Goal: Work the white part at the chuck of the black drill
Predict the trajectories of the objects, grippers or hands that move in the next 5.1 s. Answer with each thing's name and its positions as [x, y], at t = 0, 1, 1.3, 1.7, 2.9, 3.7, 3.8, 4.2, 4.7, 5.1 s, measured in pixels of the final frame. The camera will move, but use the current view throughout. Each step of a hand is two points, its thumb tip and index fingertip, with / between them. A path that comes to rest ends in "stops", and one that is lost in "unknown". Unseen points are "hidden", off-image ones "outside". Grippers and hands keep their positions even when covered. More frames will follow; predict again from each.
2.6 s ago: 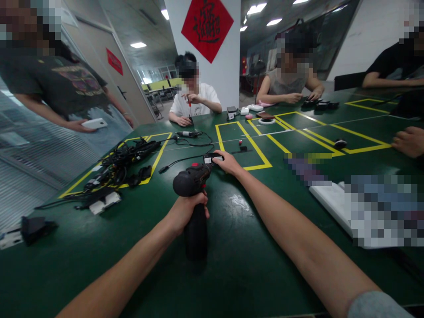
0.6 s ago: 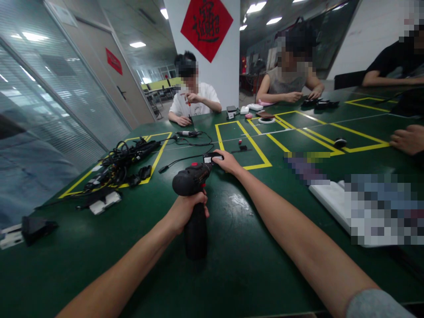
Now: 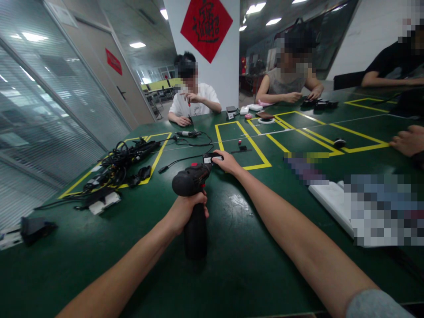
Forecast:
black cordless drill: [192, 194] [191, 194] [191, 194] [192, 194] [191, 192] [217, 233] [226, 232] stops
left hand: [208, 199]/[208, 197] [208, 199]/[207, 198] [208, 199]/[208, 197] [208, 199]/[207, 198] [207, 200]/[205, 194] [212, 256]/[214, 227] [219, 258]/[222, 220] [212, 184]/[211, 168] [213, 166]/[213, 158] [211, 160]/[210, 151]
right hand: [213, 159]/[211, 153] [213, 159]/[212, 153] [213, 159]/[211, 153] [213, 159]/[212, 153] [213, 160]/[212, 153] [215, 156]/[213, 151] [220, 150]/[217, 148] [222, 151]/[219, 151] [220, 155]/[217, 154] [200, 141]/[203, 151]

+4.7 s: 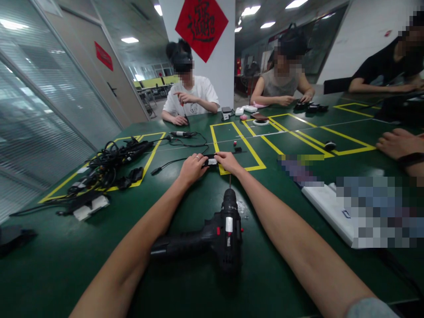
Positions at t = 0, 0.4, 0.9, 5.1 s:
small black box with white parts: [210, 161] [204, 161] [208, 162] [20, 271]
left hand: [208, 168]/[209, 160] [206, 162]/[205, 153] [209, 168]/[208, 159] [161, 192]/[155, 176]
right hand: [215, 157]/[212, 156] [196, 143]/[198, 153] [216, 158]/[212, 160] [207, 172]/[198, 164]

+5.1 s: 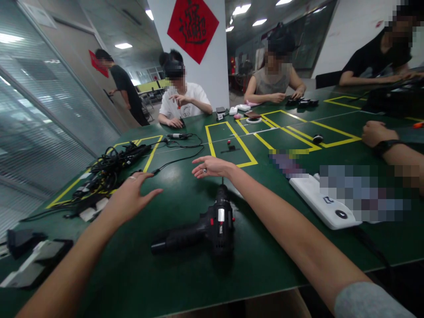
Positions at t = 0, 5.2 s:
right hand: [201, 170]/[193, 163] [231, 156]/[226, 154]

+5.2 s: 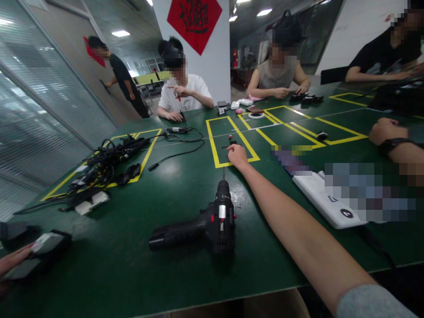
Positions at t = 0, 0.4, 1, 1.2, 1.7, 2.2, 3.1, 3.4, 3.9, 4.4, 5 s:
black cordless drill: [214, 223] [214, 223] [214, 223] [214, 223] [216, 221] [221, 172] [251, 170] [247, 177] [244, 180] [241, 181] [240, 183]
small black box with white parts: hidden [99, 226] [207, 165] [207, 165] [202, 167] [202, 167] [204, 163] [199, 161] stops

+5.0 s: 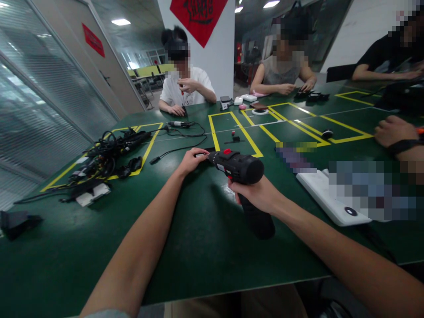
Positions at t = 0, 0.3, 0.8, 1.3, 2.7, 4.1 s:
black cordless drill: [243, 178] [243, 179] [238, 178] [232, 173] [233, 177] [230, 180]
right hand: [229, 189]/[229, 188] [229, 188]/[229, 189] [226, 187]/[230, 191] [222, 183]/[221, 176] [223, 185]/[222, 178] [218, 183]/[218, 177]

